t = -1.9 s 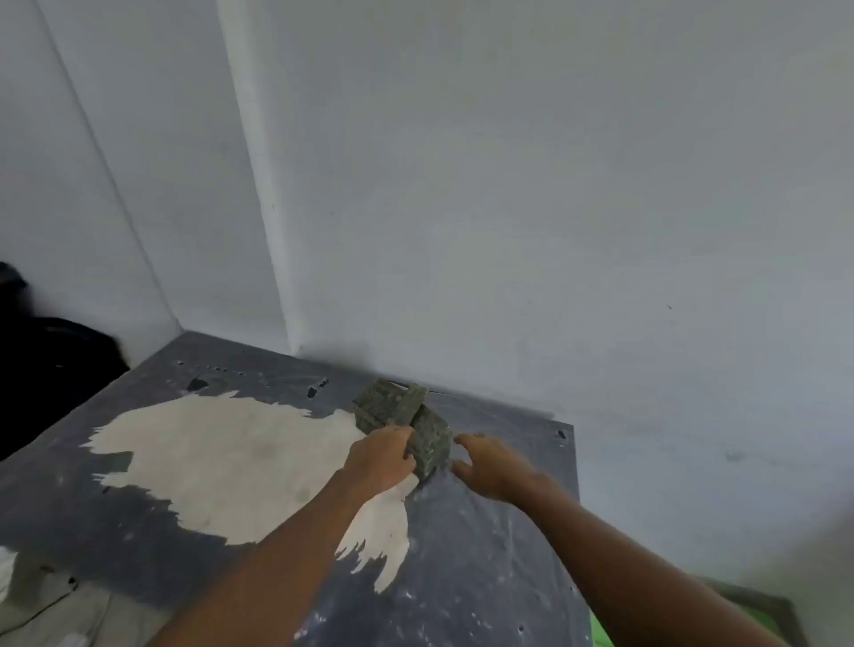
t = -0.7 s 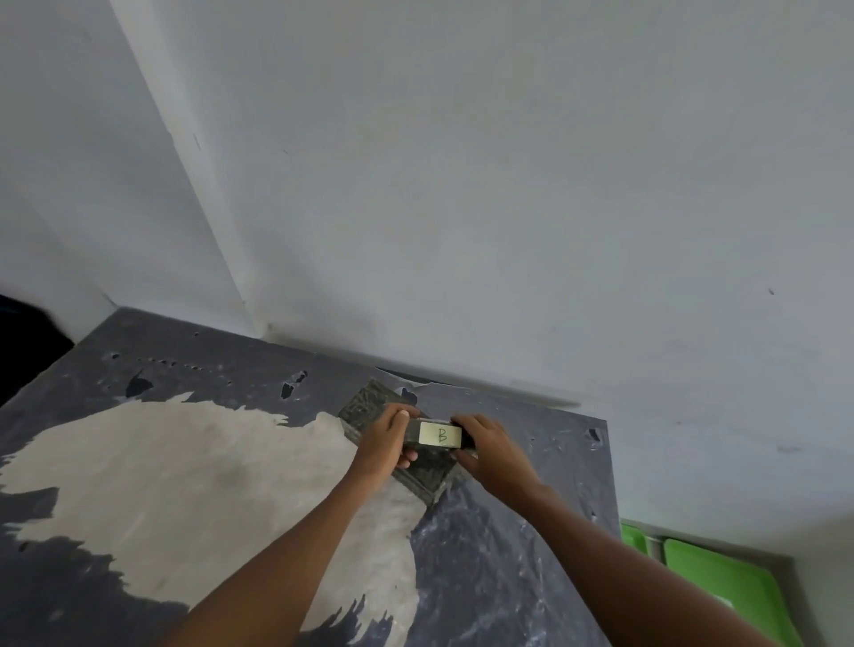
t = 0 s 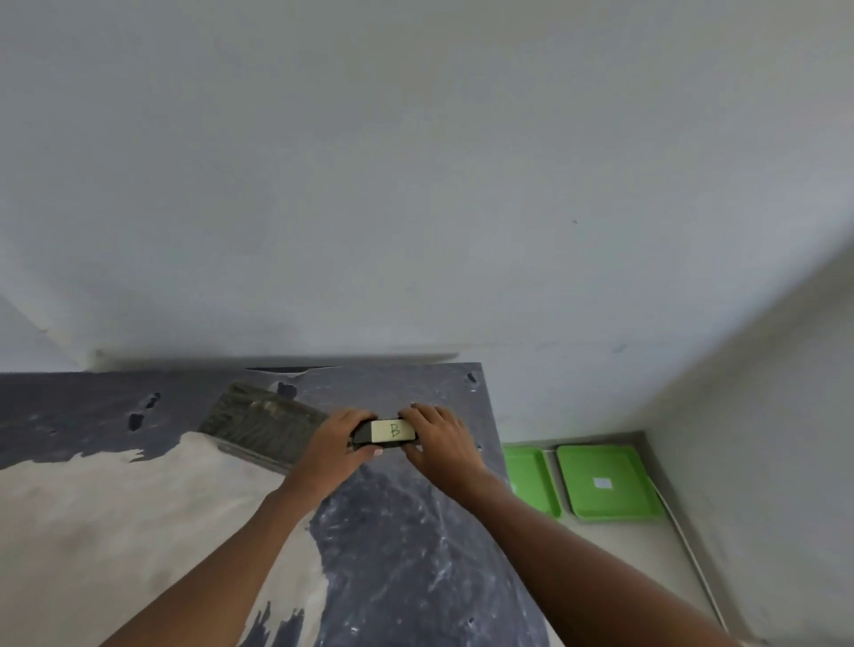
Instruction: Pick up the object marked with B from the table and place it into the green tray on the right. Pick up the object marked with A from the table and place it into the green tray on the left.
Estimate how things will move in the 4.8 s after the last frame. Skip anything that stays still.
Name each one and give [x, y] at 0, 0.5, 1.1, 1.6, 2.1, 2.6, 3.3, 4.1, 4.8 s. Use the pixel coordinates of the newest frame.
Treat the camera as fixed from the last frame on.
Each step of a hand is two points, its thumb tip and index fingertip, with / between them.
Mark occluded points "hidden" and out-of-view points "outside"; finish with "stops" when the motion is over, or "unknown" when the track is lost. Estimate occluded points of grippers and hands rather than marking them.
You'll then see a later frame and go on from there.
small dark block labeled B: [386, 432] [633, 514] [789, 536] [760, 500] [661, 506] [628, 508] [586, 465] stops
left hand: [379, 451]/[374, 419] [615, 531]/[608, 493] [757, 545]/[751, 514] [736, 508]/[726, 487] [647, 511]/[646, 498] [616, 514]/[613, 501] [576, 489]/[571, 472] [587, 492]/[581, 476] [660, 513]/[647, 491]
right hand: [405, 444]/[401, 413] [640, 528]/[632, 490] [794, 549]/[780, 519] [768, 508]/[754, 486] [667, 512]/[662, 496] [635, 514]/[630, 502] [596, 468]/[590, 458] [604, 478]/[600, 463] [698, 499]/[689, 476]

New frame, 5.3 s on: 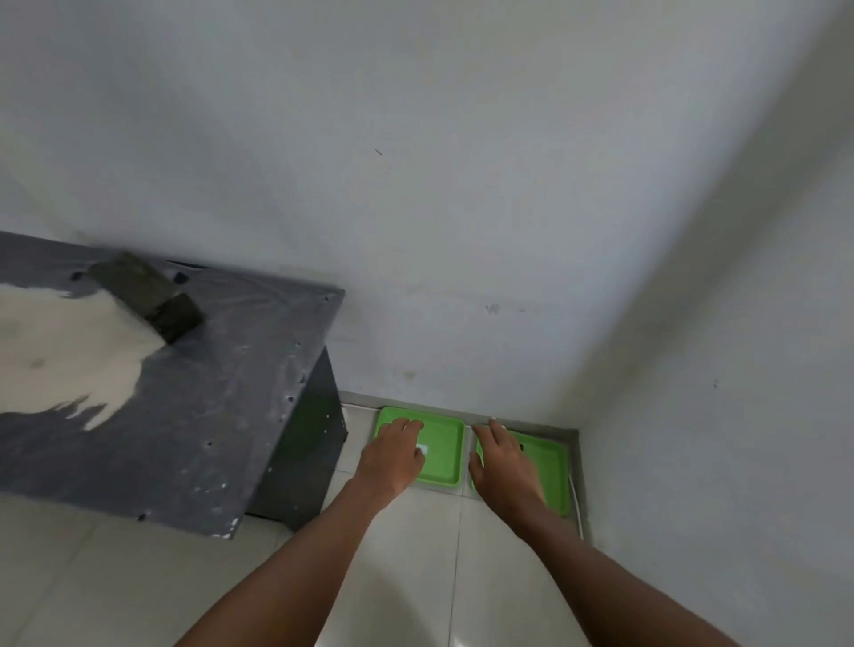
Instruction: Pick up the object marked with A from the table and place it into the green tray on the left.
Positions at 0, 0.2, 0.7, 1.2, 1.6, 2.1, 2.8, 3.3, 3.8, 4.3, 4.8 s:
large dark wrapped block labeled A: [147, 296] [147, 296] [147, 296] [147, 296] [147, 292] [147, 296] [162, 318] [155, 314] [162, 333] [153, 335] [147, 341]
left hand: [416, 446]/[419, 419] [335, 440]/[346, 413] [138, 392]/[154, 371] [97, 308]/[106, 293] [104, 275]/[117, 259] [105, 292]/[120, 260] [102, 319]/[99, 307] [116, 312]/[110, 302] [132, 322]/[126, 298] [95, 356]/[121, 299] [83, 360]/[118, 302]
right hand: [474, 451]/[478, 420] [413, 447]/[420, 414] [192, 389]/[204, 363] [135, 309]/[147, 294] [133, 295]/[163, 271] [137, 302]/[158, 275] [148, 332]/[164, 321] [121, 328]/[176, 293] [153, 325]/[166, 309] [152, 343]/[165, 295] [138, 356]/[153, 299]

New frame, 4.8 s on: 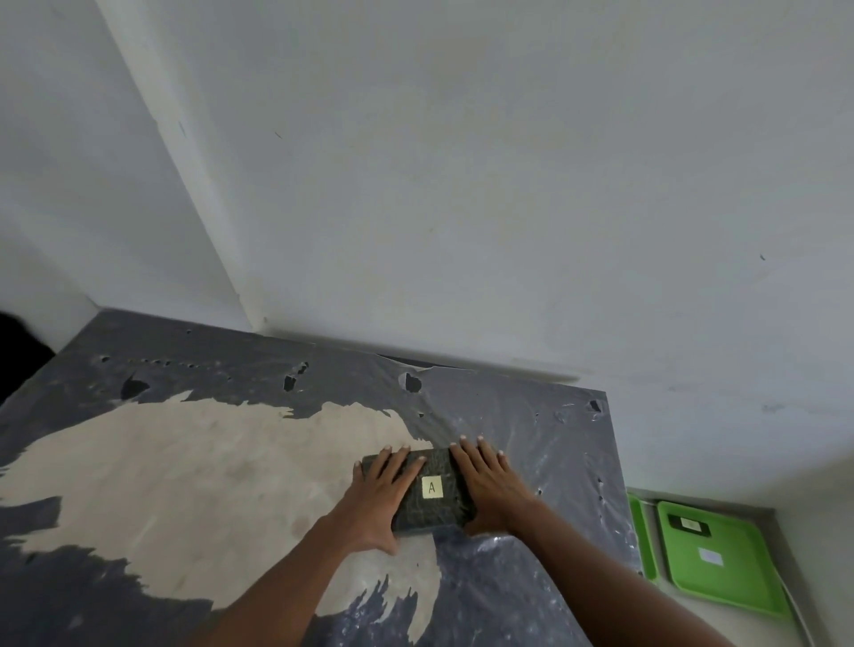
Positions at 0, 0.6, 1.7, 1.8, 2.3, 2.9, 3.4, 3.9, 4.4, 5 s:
large dark wrapped block labeled A: [427, 490] [473, 410] [702, 427] [771, 472] outside [797, 547] [674, 554] [625, 543] [609, 513] [608, 508]
left hand: [399, 545]/[419, 455] [438, 448]/[443, 377] [633, 473]/[667, 374] [696, 521]/[731, 416] outside [762, 583]/[763, 503] [651, 579]/[657, 527] [608, 562]/[609, 521] [593, 531]/[595, 497] [588, 522]/[593, 491]
right hand: [457, 532]/[450, 444] [507, 456]/[507, 375] [737, 491]/[754, 399] [806, 539]/[820, 442] outside [825, 592]/[816, 511] [695, 584]/[687, 530] [641, 569]/[636, 523] [623, 536]/[619, 497] [621, 530]/[620, 497]

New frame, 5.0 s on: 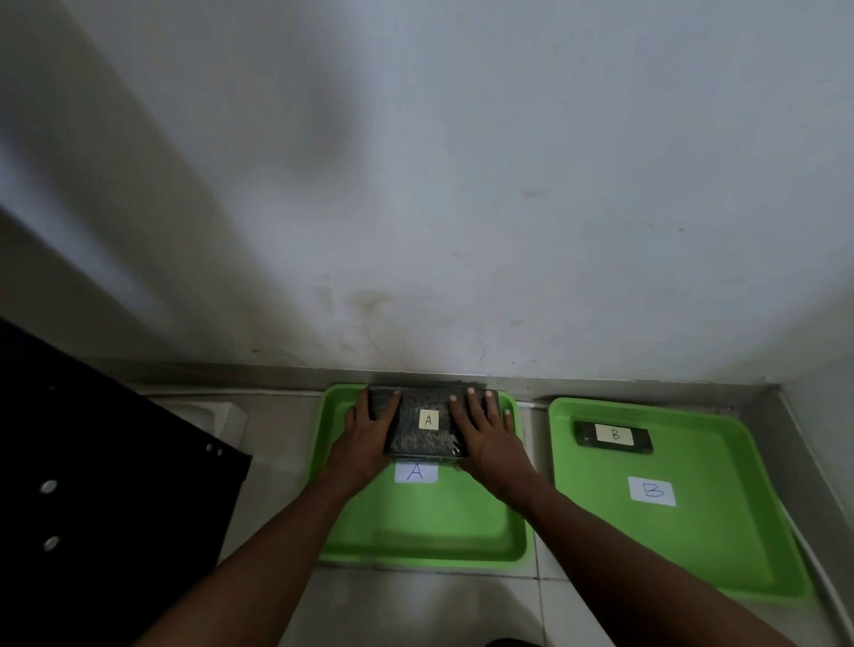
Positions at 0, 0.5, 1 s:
left hand: [380, 456]/[395, 390] [365, 476]/[387, 412] [364, 476]/[387, 412]
right hand: [456, 462]/[457, 395] [492, 463]/[450, 409] [483, 460]/[456, 405]

